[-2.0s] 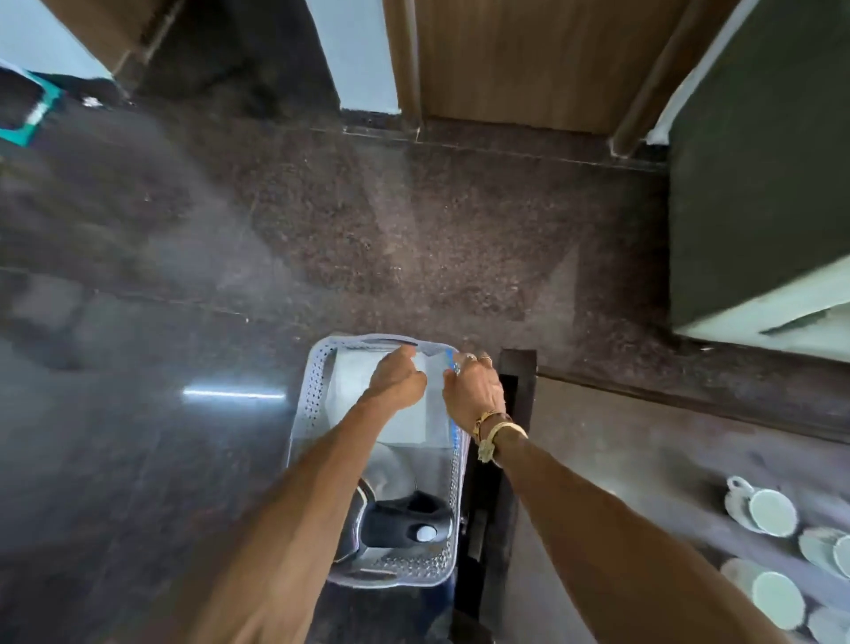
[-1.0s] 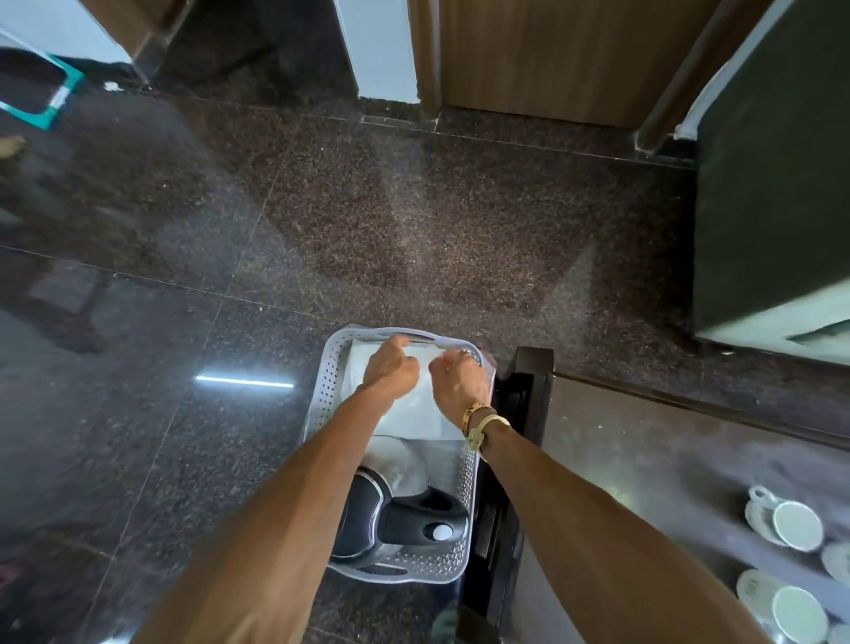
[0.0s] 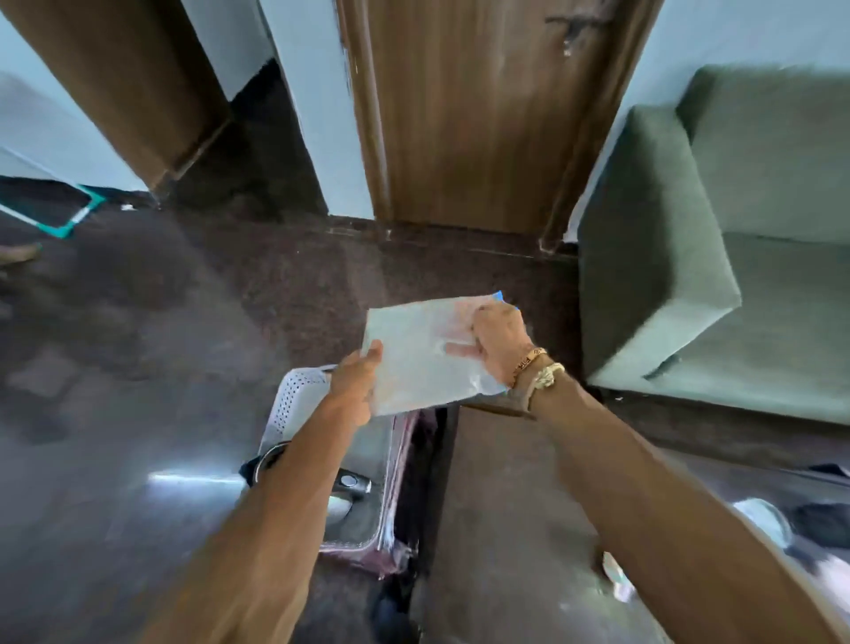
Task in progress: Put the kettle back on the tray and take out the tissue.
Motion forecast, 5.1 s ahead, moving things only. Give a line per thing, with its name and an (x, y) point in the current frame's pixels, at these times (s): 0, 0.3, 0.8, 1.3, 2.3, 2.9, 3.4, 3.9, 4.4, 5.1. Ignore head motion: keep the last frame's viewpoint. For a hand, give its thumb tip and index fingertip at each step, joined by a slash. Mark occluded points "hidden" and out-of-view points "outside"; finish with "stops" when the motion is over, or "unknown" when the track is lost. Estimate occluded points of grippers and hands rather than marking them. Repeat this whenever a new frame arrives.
clear zip bag with blue seal: (432, 352) (444, 347) (441, 365) (427, 382) (447, 394) (399, 376) (361, 376) (323, 391) (302, 405) (324, 421)
stack of white tissues: (422, 355) (434, 345) (431, 362) (419, 379) (435, 389) (499, 334) (481, 307) (382, 359) (356, 390) (353, 394)
left hand: (383, 342)/(386, 356) (388, 332)/(392, 337) (387, 345)/(398, 339) (408, 365)/(405, 354) (376, 353)/(400, 367) (356, 384)/(351, 365) (321, 372)/(319, 356) (299, 375)/(300, 362) (285, 394)/(289, 375) (317, 436)/(319, 415)
right hand: (468, 316)/(454, 317) (473, 316)/(499, 340) (460, 342)/(492, 362) (464, 351)/(477, 377) (491, 405)/(488, 390) (510, 367)/(512, 364) (474, 344)/(465, 331) (389, 383)/(389, 381) (366, 404)/(370, 404) (362, 408)/(368, 408)

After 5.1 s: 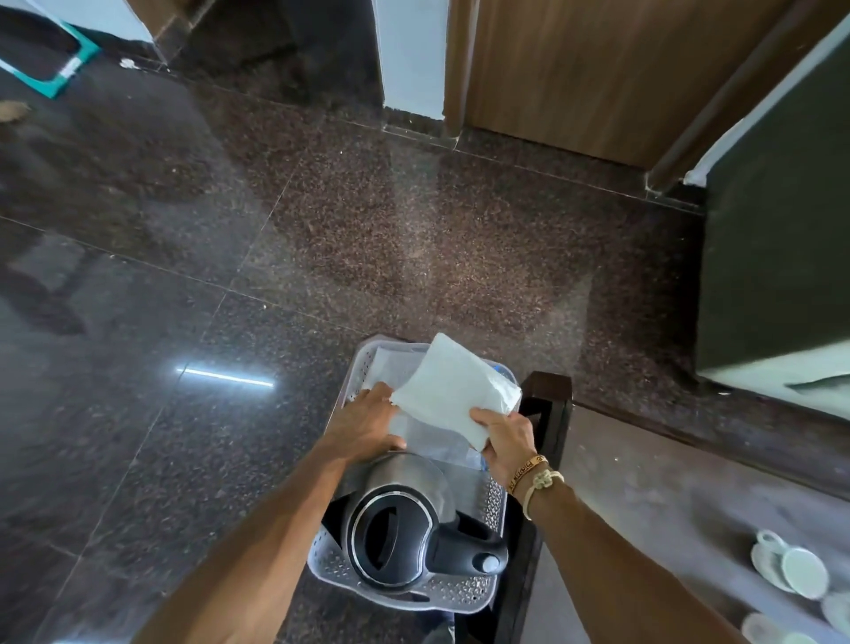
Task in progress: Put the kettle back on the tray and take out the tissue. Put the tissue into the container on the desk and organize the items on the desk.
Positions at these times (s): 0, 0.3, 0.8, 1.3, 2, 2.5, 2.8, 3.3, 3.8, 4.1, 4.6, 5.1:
clear zip bag with blue seal: (422, 432) (425, 433) (447, 424) stops
stack of white tissues: (454, 389) (451, 392) (481, 384) (667, 469) outside hidden hidden hidden hidden hidden hidden outside
left hand: (406, 443)/(402, 408) (394, 439)/(407, 411) (447, 354)/(440, 372) (638, 469)/(612, 431) outside unknown
right hand: (469, 414)/(473, 411) (466, 415)/(473, 416) (500, 413)/(496, 402) (726, 511)/(698, 479) outside outside unknown

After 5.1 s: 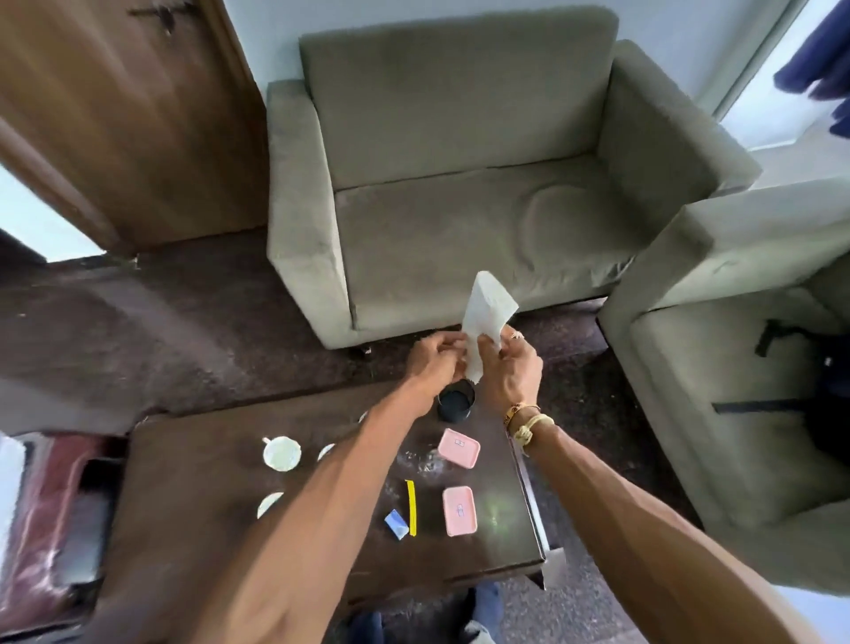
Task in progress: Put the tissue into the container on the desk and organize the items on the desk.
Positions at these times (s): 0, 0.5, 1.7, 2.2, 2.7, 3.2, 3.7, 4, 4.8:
stack of white tissues: (486, 319) (463, 354) (461, 369) (457, 382) stops
left hand: (463, 349)/(470, 340) (462, 379)/(468, 373) (451, 380)/(458, 375) (443, 367)/(459, 388) (455, 379)/(450, 378) (462, 379)/(457, 383) (435, 387)/(426, 391) (400, 397)/(395, 403) (249, 488)/(250, 487)
right hand: (486, 336)/(483, 341) (461, 379)/(462, 380) (456, 390)/(454, 391) (459, 404)/(459, 407) (463, 377)/(458, 390) (471, 380)/(465, 398) (474, 380)/(490, 378) (468, 384)/(489, 380) (352, 446)/(391, 415)

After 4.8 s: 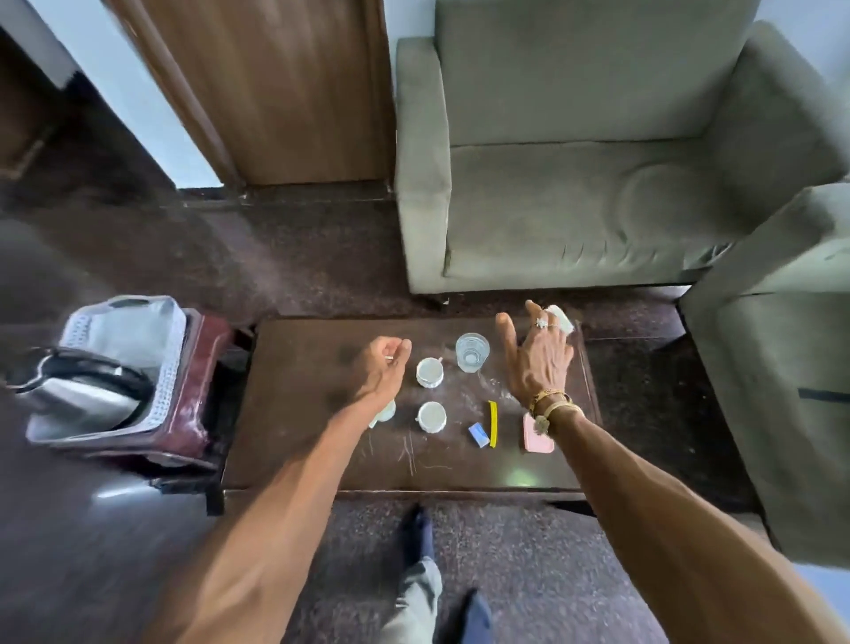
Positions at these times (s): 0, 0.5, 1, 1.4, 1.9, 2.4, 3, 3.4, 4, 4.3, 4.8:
white cup: (385, 410) (385, 410) (385, 410) (385, 410) (385, 410) (381, 405) (258, 362) (131, 319) (45, 321) (80, 345) (96, 348)
white cup: (432, 417) (432, 417) (432, 417) (432, 417) (432, 417) (420, 417) (298, 347) (169, 303) (70, 301) (91, 325) (98, 330)
left hand: (407, 343)/(401, 347) (346, 414)/(337, 408) (325, 394)/(318, 387) (344, 419)/(334, 400) (380, 420)/(372, 380) (376, 421)/(385, 388) (265, 375)/(255, 340) (136, 332)/(126, 306) (48, 334)/(33, 310) (82, 349)/(71, 332) (104, 362)/(85, 334)
right hand: (503, 316)/(529, 305) (429, 368)/(450, 355) (376, 368)/(401, 357) (389, 408)/(420, 386) (402, 423)/(427, 397) (422, 425)/(419, 407) (289, 354)/(302, 327) (169, 315)/(173, 283) (74, 311)/(68, 289) (92, 330)/(90, 313) (105, 331)/(92, 317)

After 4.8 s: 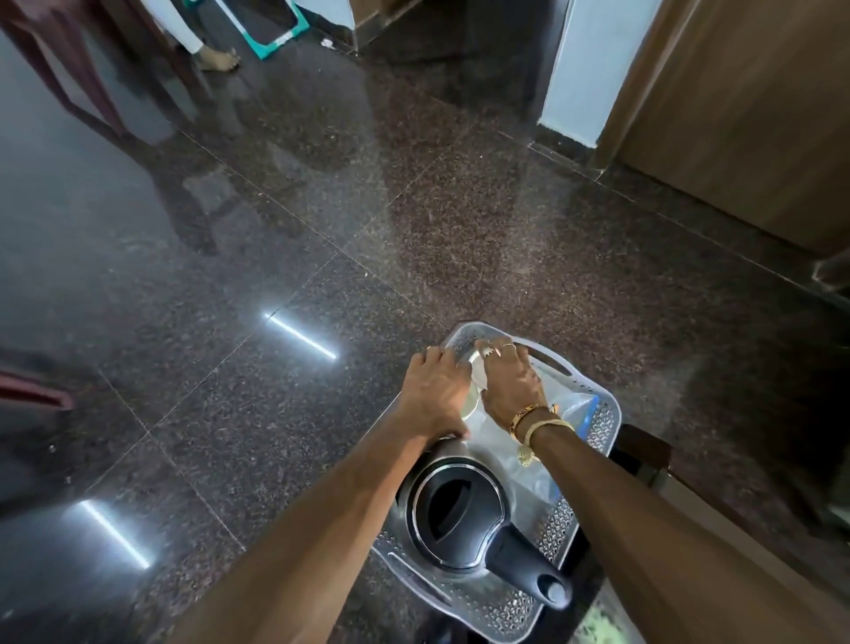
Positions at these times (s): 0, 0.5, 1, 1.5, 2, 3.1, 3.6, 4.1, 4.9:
white cup: (467, 398) (456, 395) (446, 392) stops
white cup: outside outside outside outside outside outside (765, 478) (532, 430) (515, 432)
white cup: outside outside outside outside outside outside outside (561, 394) (544, 408)
left hand: (470, 435)/(461, 363) (523, 448)/(510, 362) outside outside outside outside (714, 489)/(740, 405) (526, 430)/(522, 387) (499, 435)/(514, 396)
right hand: (491, 381)/(483, 342) (591, 444)/(599, 384) outside outside outside outside (849, 554)/outside (563, 412)/(555, 366) (551, 421)/(530, 391)

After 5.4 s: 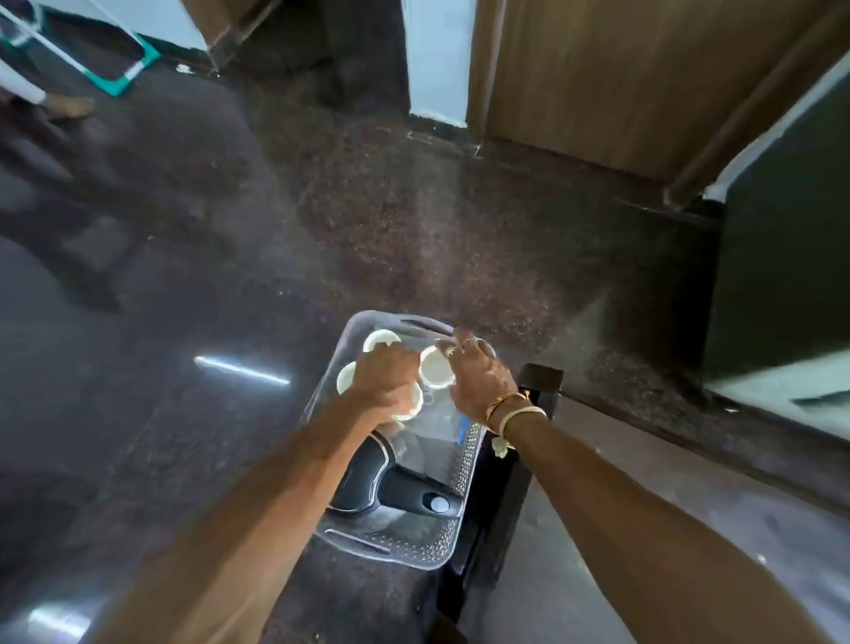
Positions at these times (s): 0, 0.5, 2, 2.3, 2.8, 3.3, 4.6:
small pink lidded box: outside outside outside outside outside outside (763, 531)
small pink lidded box: outside outside outside outside outside outside (768, 564)
left hand: (415, 395)/(409, 370) (632, 430)/(641, 367) outside outside outside outside (769, 559)/(765, 530)
right hand: (460, 380)/(442, 341) (666, 459)/(715, 395) outside outside outside outside (825, 584)/(803, 587)

